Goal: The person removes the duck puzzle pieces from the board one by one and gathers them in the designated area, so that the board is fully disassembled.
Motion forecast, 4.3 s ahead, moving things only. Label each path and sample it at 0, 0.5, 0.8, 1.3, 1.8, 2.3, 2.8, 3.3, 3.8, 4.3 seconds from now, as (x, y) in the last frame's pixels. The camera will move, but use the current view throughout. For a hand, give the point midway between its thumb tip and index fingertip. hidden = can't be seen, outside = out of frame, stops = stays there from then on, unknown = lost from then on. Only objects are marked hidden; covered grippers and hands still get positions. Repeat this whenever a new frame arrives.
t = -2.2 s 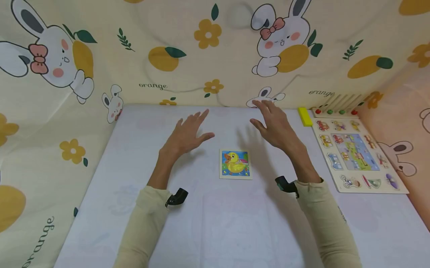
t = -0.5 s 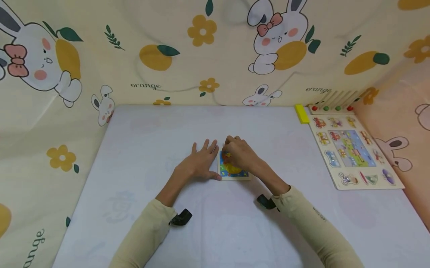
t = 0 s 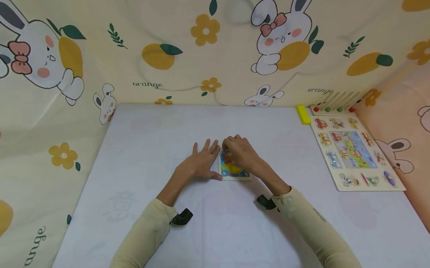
blue puzzle piece with duck beak: (226, 154) (239, 145) (257, 142) (262, 149) stops
right hand: (228, 157) (243, 144) (261, 141) (266, 147) (264, 149) (263, 146) (243, 152) (235, 159) stops

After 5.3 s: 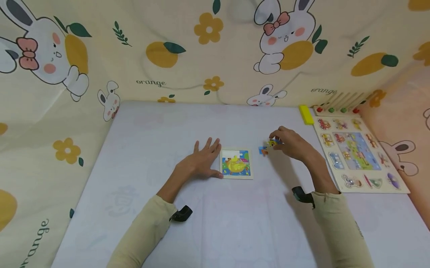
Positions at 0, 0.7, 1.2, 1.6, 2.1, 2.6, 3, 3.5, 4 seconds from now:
right hand: (275, 145) (276, 151) (276, 150) (270, 148) (248, 155) (243, 156) (245, 155) (245, 153) (243, 157)

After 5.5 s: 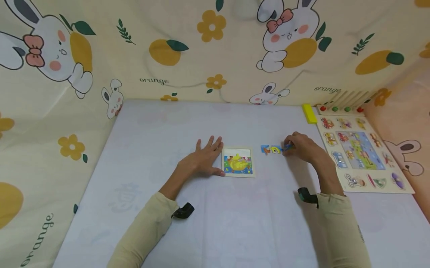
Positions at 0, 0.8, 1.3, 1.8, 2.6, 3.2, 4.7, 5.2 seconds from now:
puzzle piece with duck chest: (228, 162) (228, 162) (228, 162) (228, 162) (228, 160) (228, 160) (267, 154) (266, 158)
right hand: (288, 150) (287, 150) (279, 145) (251, 153) (233, 163) (233, 162) (271, 157) (271, 160)

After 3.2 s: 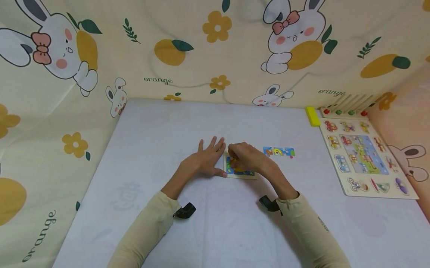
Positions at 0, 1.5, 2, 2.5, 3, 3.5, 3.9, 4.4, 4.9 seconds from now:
puzzle piece with duck chest: (230, 161) (269, 156) (268, 159) stops
right hand: (235, 163) (274, 158) (274, 162) (274, 163) (275, 163) (271, 160) (247, 159) (243, 161) (249, 154)

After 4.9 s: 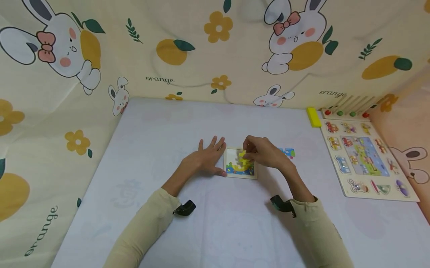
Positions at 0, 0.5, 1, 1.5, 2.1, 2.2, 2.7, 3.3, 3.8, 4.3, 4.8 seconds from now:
yellow duck body puzzle piece: (243, 158) (282, 158) (278, 161) stops
puzzle piece with pink patch and duck tail: (250, 163) (250, 163) (250, 163) (250, 163) (250, 163) (250, 163) (250, 163) (250, 162) (250, 161) (248, 160) (248, 154)
right hand: (249, 154) (287, 154) (286, 157) (286, 164) (288, 163) (288, 162) (278, 156) (254, 161) (254, 164) (254, 162) (255, 156)

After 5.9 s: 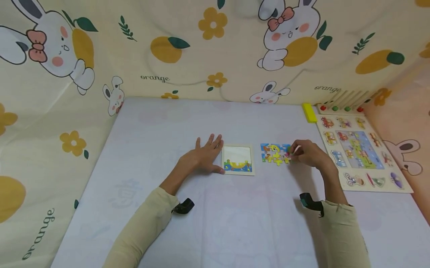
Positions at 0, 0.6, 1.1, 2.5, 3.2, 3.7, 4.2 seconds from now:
blue corner puzzle piece with water and leaves: (228, 166) (228, 166) (228, 166) (228, 166) (243, 158) (269, 166) (267, 167)
right hand: (295, 157) (294, 158) (294, 156) (232, 165) (248, 154) (275, 161) (274, 165)

